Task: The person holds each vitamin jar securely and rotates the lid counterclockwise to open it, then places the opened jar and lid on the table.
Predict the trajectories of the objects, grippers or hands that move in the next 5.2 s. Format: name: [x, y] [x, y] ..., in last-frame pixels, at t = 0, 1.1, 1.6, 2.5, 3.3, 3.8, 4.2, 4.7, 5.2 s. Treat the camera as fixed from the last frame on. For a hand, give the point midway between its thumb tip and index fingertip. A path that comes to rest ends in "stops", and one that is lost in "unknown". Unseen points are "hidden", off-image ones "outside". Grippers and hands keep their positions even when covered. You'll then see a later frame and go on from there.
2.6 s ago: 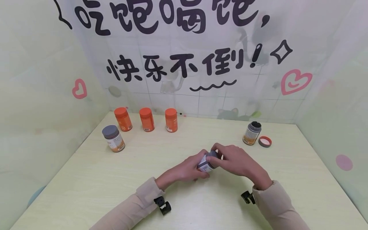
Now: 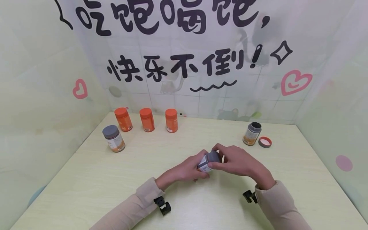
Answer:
gray vitamin jar with white and orange label: [205, 164] [205, 164] [205, 163] [202, 145] [210, 129] stops
gray lid with red and white interior: [214, 158] [215, 158] [215, 157] [224, 149] [226, 148] [227, 151] [228, 151] [229, 146] [229, 139]
left hand: [205, 167] [205, 167] [205, 167] [203, 146] [209, 126] [210, 130] stops
right hand: [205, 160] [207, 161] [208, 159] [216, 151] [217, 150] [219, 152] [220, 151] [220, 145] [221, 139]

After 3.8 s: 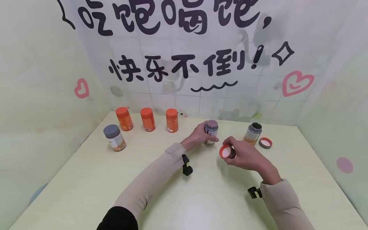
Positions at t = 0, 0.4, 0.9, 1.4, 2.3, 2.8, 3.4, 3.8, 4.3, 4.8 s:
gray lid with red and white interior: [227, 151] [227, 151] [229, 147] [229, 140] stops
left hand: [210, 130] [211, 130] [210, 130] [210, 130] [210, 131] [210, 131] [204, 133] [189, 135] [167, 129] [136, 117]
right hand: [219, 152] [220, 152] [220, 145] [222, 140] [221, 138] [220, 136] [223, 140] [221, 149] [214, 161] [213, 163]

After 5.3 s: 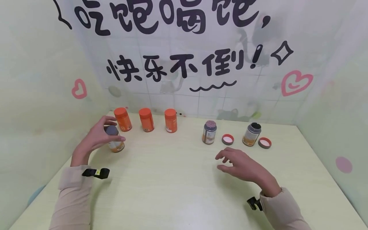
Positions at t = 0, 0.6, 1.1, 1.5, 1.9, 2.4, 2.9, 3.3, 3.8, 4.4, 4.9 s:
gray-capped vitamin jar with white, pink and orange label: [114, 140] [114, 139] [134, 140] [157, 144] [177, 151] [199, 159] [211, 163] stops
left hand: [116, 128] [117, 138] [135, 138] [158, 144] [178, 151] [199, 165] [210, 169] [210, 170] [208, 169] stops
right hand: [212, 164] [213, 164] [210, 160] [208, 158] [206, 156] [203, 156] [205, 158] [210, 160] stops

